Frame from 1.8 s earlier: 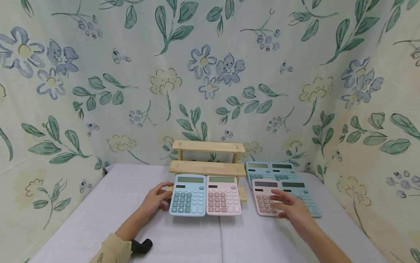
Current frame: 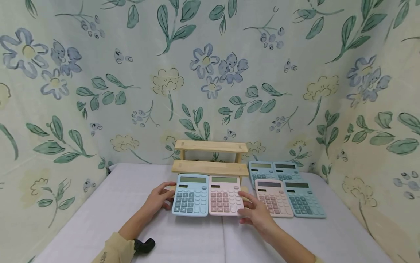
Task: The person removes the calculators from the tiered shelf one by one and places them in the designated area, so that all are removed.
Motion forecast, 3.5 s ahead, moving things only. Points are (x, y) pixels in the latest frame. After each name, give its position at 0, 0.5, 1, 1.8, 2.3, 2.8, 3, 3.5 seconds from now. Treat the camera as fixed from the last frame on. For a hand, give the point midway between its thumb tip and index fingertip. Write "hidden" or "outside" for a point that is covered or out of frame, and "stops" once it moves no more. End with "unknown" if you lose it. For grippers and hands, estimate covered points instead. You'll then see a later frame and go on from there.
pink calculator: (226, 195) (226, 196) (227, 198) (228, 198) (232, 203) (241, 205) (247, 205) (261, 211)
right hand: (242, 202) (242, 204) (244, 206) (244, 209) (250, 213) (260, 215) (265, 216) (281, 221)

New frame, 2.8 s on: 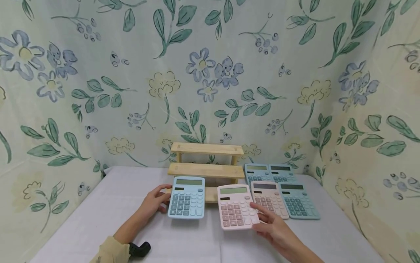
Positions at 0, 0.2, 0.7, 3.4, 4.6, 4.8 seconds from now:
pink calculator: (237, 207) (243, 207) (257, 213) (322, 231) stops
right hand: (255, 217) (260, 218) (277, 222) (344, 243) (343, 247) (344, 248)

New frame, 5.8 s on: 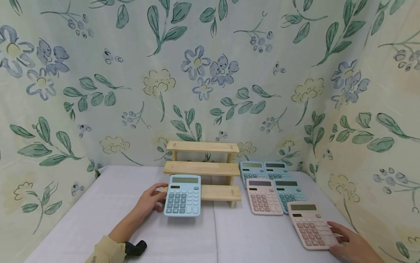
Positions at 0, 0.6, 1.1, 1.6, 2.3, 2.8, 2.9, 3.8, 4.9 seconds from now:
right hand: (334, 242) (334, 238) (323, 222) (302, 211) (269, 206) (245, 202) (240, 200) (213, 201) (203, 199)

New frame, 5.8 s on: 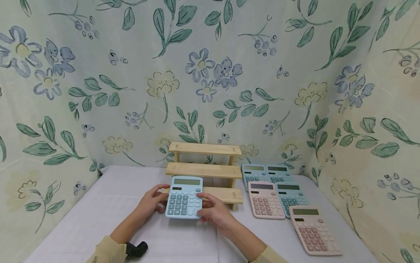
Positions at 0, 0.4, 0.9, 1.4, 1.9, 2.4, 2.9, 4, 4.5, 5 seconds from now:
light blue calculator: (185, 197) (185, 197) (185, 197) (187, 199) (194, 199) (205, 201) (220, 204) (254, 223) (265, 231) (271, 231)
right hand: (199, 204) (199, 205) (200, 206) (203, 206) (209, 206) (221, 208) (236, 212) (273, 233) (283, 238) unknown

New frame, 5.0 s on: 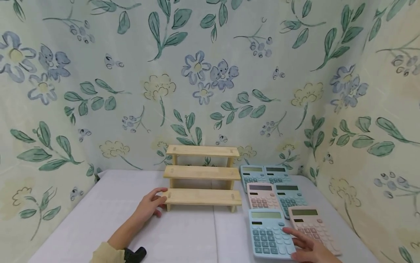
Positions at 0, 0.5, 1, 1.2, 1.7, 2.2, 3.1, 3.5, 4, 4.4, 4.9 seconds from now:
light blue calculator: (270, 233) (277, 233) (280, 233) (280, 233) (279, 233) stops

